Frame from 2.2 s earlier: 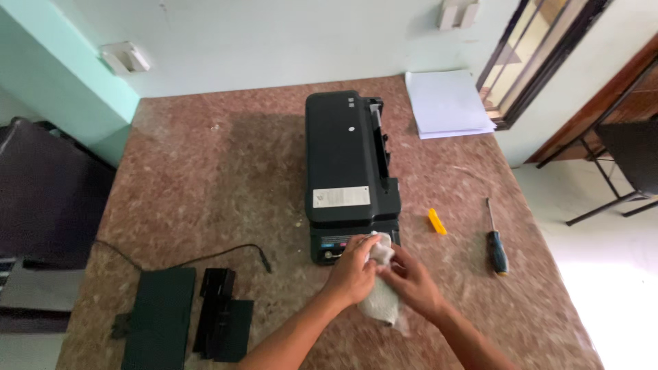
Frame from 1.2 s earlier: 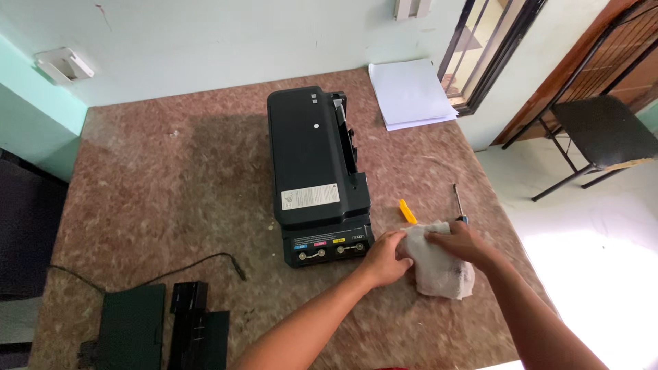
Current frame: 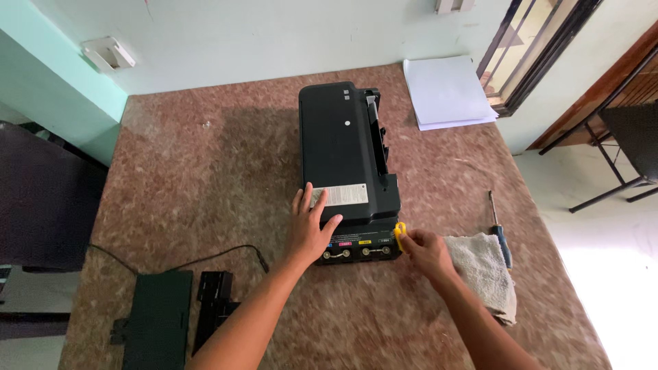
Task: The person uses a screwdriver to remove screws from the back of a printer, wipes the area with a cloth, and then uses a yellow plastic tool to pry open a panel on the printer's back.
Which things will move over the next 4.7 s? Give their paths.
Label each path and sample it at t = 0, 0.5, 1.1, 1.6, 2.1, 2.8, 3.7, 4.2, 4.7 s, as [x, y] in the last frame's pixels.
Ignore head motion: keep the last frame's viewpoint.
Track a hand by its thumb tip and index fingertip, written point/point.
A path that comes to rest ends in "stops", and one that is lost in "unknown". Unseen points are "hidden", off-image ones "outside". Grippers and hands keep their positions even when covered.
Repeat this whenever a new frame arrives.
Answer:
yellow plastic pry tool: [400, 235] [397, 229] [397, 229] [400, 232] [398, 230] [389, 218] [361, 230] [391, 228] [355, 227]
left hand: [339, 217]/[324, 191] [339, 218]/[323, 191] [340, 218]/[324, 190] [340, 218]/[324, 190] [340, 216]/[324, 191] [340, 217]/[325, 190] [336, 227]/[300, 194] [334, 237]/[326, 245] [335, 239]/[327, 244]
right hand: [401, 235]/[401, 243] [396, 235]/[398, 241] [407, 234]/[403, 239] [407, 234]/[405, 234] [407, 235]/[405, 235] [401, 226]/[397, 226] [374, 234]/[374, 236] [400, 232]/[399, 233] [369, 230]/[368, 230]

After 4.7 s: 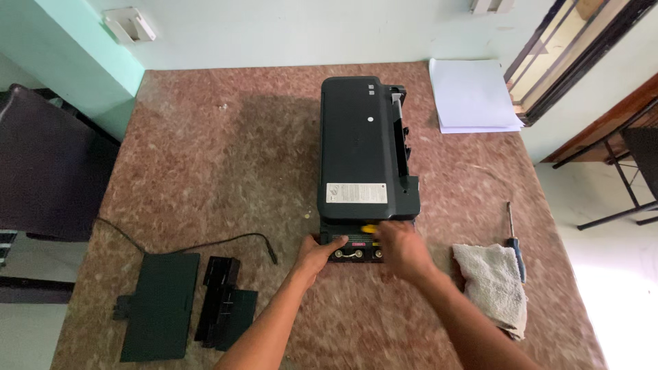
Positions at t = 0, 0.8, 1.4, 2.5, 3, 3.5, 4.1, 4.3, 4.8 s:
yellow plastic pry tool: [370, 228] [356, 227] [347, 229] [383, 230] [377, 231] [369, 237] [373, 244] [373, 234] [373, 229]
left hand: [346, 237]/[337, 242] [345, 235]/[330, 238] [345, 238]/[327, 240] [347, 235]/[334, 240] [339, 228]/[310, 220] [366, 247]/[367, 239] [366, 248]/[364, 246] [361, 242]/[358, 231] [350, 238]/[340, 245]
right hand: [382, 232]/[381, 232] [365, 230]/[364, 227] [356, 229]/[354, 227] [393, 234]/[395, 228] [388, 235]/[387, 232] [379, 241]/[376, 237] [374, 251]/[371, 239] [382, 240]/[378, 233] [389, 237]/[379, 224]

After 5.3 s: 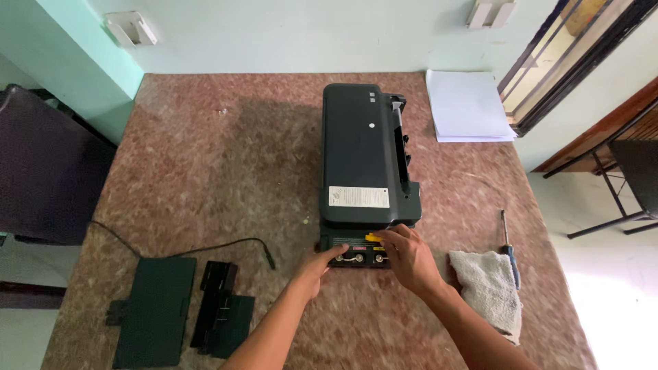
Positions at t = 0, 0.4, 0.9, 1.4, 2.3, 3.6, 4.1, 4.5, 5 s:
yellow plastic pry tool: [373, 237] [365, 237] [350, 237] [343, 237] [394, 237] [428, 235] [416, 236] [404, 237] [353, 242]
right hand: [387, 242]/[378, 231] [381, 247]/[370, 233] [367, 254]/[356, 233] [365, 256]/[351, 234] [414, 252]/[398, 232] [437, 238]/[428, 230] [430, 239]/[420, 231] [415, 242]/[405, 230] [375, 250]/[358, 233]

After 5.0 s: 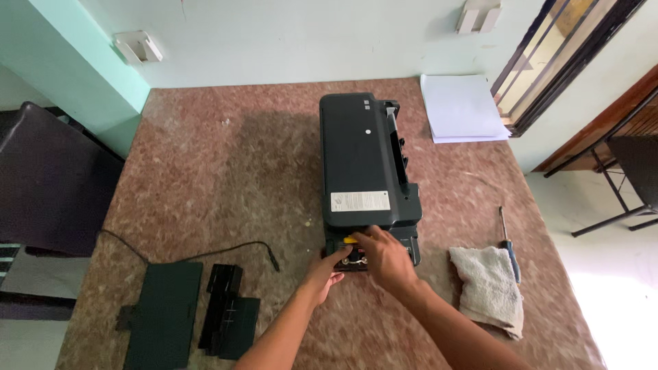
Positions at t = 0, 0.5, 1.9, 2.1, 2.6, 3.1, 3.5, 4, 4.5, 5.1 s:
yellow plastic pry tool: [351, 239] [429, 242] [422, 248] [419, 248] [422, 251] [419, 243] [428, 248] [418, 239] [428, 232] [427, 234]
left hand: [348, 248]/[334, 247] [360, 253]/[353, 256] [355, 253]/[328, 248] [353, 253]/[331, 250] [352, 250]/[327, 246] [352, 250]/[325, 245] [351, 251]/[336, 252] [352, 251]/[327, 247] [353, 252]/[332, 250] [353, 252]/[325, 247]
right hand: [372, 247]/[355, 231] [435, 244]/[433, 241] [426, 250]/[423, 252] [424, 251]/[420, 253] [426, 252]/[424, 255] [426, 247]/[426, 251] [434, 253]/[429, 256] [426, 241]/[427, 240] [433, 239]/[435, 239] [432, 244]/[434, 242]

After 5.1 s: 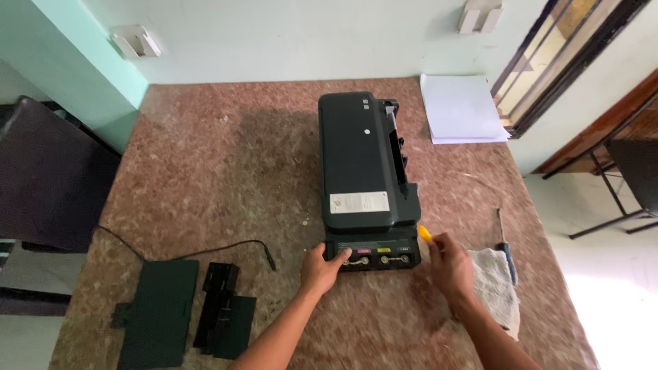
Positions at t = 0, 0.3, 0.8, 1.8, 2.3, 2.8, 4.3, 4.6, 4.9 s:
yellow plastic pry tool: [425, 233] [425, 234] [426, 233] [420, 238] [415, 239] [418, 245] [360, 239] [352, 238] [345, 236]
left hand: [350, 250]/[322, 244] [349, 250]/[332, 254] [349, 250]/[323, 245] [349, 251]/[322, 245] [349, 249]/[323, 244] [349, 249]/[321, 244] [345, 246]/[322, 241] [347, 239]/[340, 246] [349, 239]/[345, 249]
right hand: [429, 243]/[431, 241] [430, 243]/[433, 243] [430, 243]/[432, 244] [423, 243]/[429, 244] [421, 243]/[424, 247] [417, 245]/[420, 241] [369, 249]/[369, 242] [360, 246]/[365, 242] [357, 250]/[355, 246]

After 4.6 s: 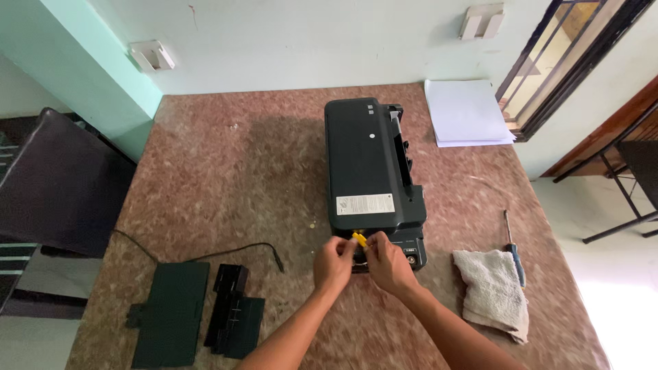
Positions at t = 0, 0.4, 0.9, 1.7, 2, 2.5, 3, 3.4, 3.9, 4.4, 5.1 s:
yellow plastic pry tool: [360, 238] [354, 237] [336, 251] [337, 255] [334, 248] [336, 255] [337, 261] [339, 258] [338, 242] [335, 247] [352, 239]
left hand: [355, 239]/[348, 247] [358, 239]/[353, 249] [335, 240]/[328, 249] [339, 244]/[335, 248] [334, 240]/[335, 246] [336, 244]/[339, 252] [335, 249]/[338, 257] [340, 247]/[340, 255] [341, 244]/[338, 245] [333, 241]/[332, 243] [347, 243]/[348, 236]
right hand: [368, 246]/[373, 242] [365, 250]/[363, 246] [411, 242]/[408, 236] [416, 238]/[422, 234] stops

